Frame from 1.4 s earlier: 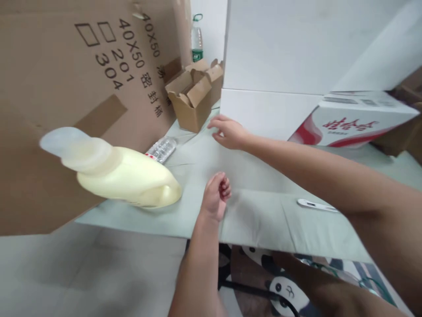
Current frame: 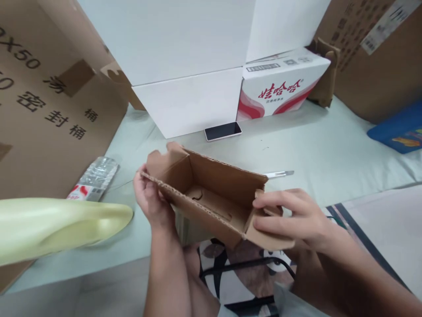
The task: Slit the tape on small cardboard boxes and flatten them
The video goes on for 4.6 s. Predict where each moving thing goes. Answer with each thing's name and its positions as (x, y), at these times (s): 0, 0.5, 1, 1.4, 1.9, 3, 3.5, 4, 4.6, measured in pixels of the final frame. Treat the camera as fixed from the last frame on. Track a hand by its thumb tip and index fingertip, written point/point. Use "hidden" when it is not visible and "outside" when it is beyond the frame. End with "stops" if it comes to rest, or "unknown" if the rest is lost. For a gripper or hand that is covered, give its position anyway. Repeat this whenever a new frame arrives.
small brown cardboard box: (208, 194) (199, 191) (207, 187) (213, 177) (214, 189) (221, 176) (223, 175) stops
white utility knife: (278, 174) (278, 174) (278, 174) (278, 174) (278, 174) (278, 174) (278, 174) (270, 161) (309, 199)
left hand: (148, 178)/(148, 165) (133, 193)/(143, 185) (126, 192)/(148, 192) (156, 185)/(164, 188) (182, 183)/(183, 172) (197, 183)/(191, 164) (217, 190)/(218, 174) stops
right hand: (268, 217)/(257, 223) (250, 211)/(229, 205) (250, 208)/(246, 187) (242, 190)/(255, 163) (256, 205)/(241, 186) (253, 200)/(242, 188) (263, 184)/(250, 180) (274, 168)/(272, 164) (277, 194)/(288, 198)

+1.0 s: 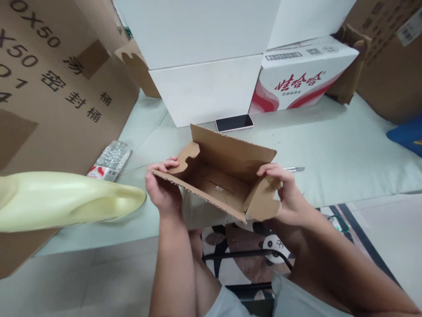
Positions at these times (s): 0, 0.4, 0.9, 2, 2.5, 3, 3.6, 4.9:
small brown cardboard box: (218, 176) (223, 167) (223, 179) (233, 167) (234, 166) stops
white utility knife: (292, 170) (292, 170) (292, 170) (292, 170) (292, 170) (281, 155) (326, 190) (314, 211)
left hand: (148, 172)/(165, 175) (174, 168)/(179, 172) (197, 169)/(197, 159) (211, 170)/(205, 152) (230, 178)/(231, 164) (229, 177)/(231, 164) (232, 178)/(231, 163) (233, 177)/(233, 163)
right hand: (262, 197)/(263, 176) (254, 180)/(272, 154) (269, 194)/(254, 176) (266, 190)/(255, 178) (275, 176)/(262, 171) (286, 162)/(283, 158) (294, 184)/(305, 188) (290, 192)/(289, 203)

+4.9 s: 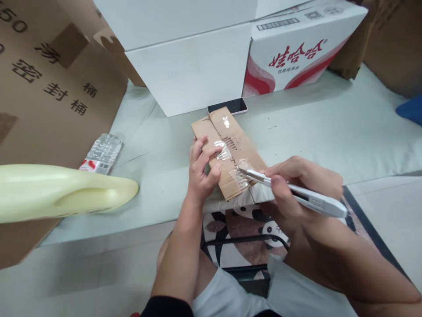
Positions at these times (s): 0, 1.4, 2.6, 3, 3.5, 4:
small brown cardboard box: (228, 154) (230, 155) (227, 142) (232, 140) (229, 137) (238, 137)
white utility knife: (297, 194) (328, 205) (268, 157) (295, 161) stops
left hand: (219, 164)/(220, 150) (219, 164)/(221, 150) (212, 156)/(217, 148) (247, 184)/(228, 140) (235, 173)/(219, 137) (239, 174)/(227, 140)
right hand: (270, 175)/(270, 186) (294, 182)/(296, 197) (264, 160)/(261, 144) (258, 174)/(247, 149) (250, 166)/(246, 143) (248, 166)/(246, 139)

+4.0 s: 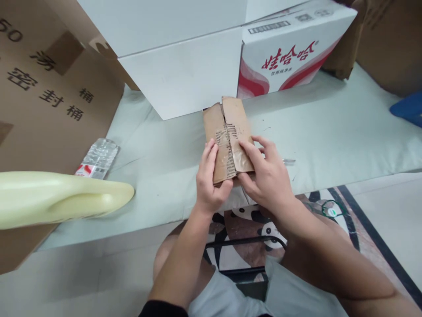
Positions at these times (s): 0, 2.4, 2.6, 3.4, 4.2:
small brown cardboard box: (229, 141) (208, 166) (200, 161) outside hidden
right hand: (240, 169)/(237, 142) (264, 150)/(251, 143) (263, 148)/(256, 141) outside (295, 114)/(290, 108)

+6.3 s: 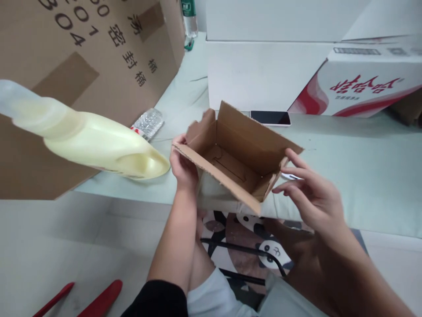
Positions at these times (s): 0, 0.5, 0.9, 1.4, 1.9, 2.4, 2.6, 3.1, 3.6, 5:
small brown cardboard box: (234, 158) (241, 160) (241, 164) (238, 160) (278, 120) (274, 149) (270, 150) (279, 151) (267, 149) (251, 145)
white utility knife: (292, 178) (292, 178) (292, 178) (292, 178) (292, 178) (292, 178) (292, 178) (385, 176) (345, 189) (301, 161)
left hand: (175, 144)/(191, 137) (202, 141)/(194, 135) (215, 146)/(219, 144) (204, 145)/(211, 136) (227, 142)/(231, 154) (241, 155)/(247, 140) (244, 156)/(254, 151) (254, 156)/(261, 150) (261, 170)/(262, 150) (223, 149)/(220, 130)
right hand: (283, 186)/(272, 175) (276, 178)/(285, 153) (275, 185)/(266, 169) (289, 168)/(278, 157) (291, 186)/(285, 154) (279, 190)/(267, 175) (297, 171)/(290, 155) (349, 172)/(361, 177) (313, 180)/(308, 174) (291, 174)/(287, 161)

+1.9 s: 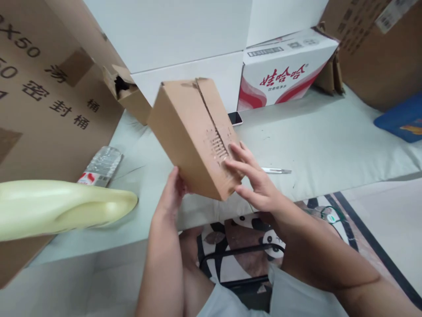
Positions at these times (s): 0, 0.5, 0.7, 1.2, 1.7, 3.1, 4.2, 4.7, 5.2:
small brown cardboard box: (196, 139) (200, 166) (201, 166) (209, 162) (205, 163) (197, 160) (214, 158) (213, 166) (204, 177)
white utility knife: (275, 171) (275, 171) (275, 171) (305, 154) (267, 181) (252, 157) (261, 147) stops
left hand: (176, 165)/(191, 171) (186, 176)/(189, 159) (193, 173)/(203, 165) (202, 170)/(210, 161) (211, 181)/(208, 162) (180, 170)/(172, 152) (183, 174)/(189, 168) (183, 181)/(178, 174) (151, 169)/(160, 167)
right hand: (232, 190)/(219, 164) (233, 194)/(217, 185) (252, 167)/(244, 155) (281, 159)/(290, 160) (246, 179)/(243, 174) (251, 171)/(246, 159) (243, 174)/(258, 143) (254, 164)/(251, 155) (256, 167)/(261, 146)

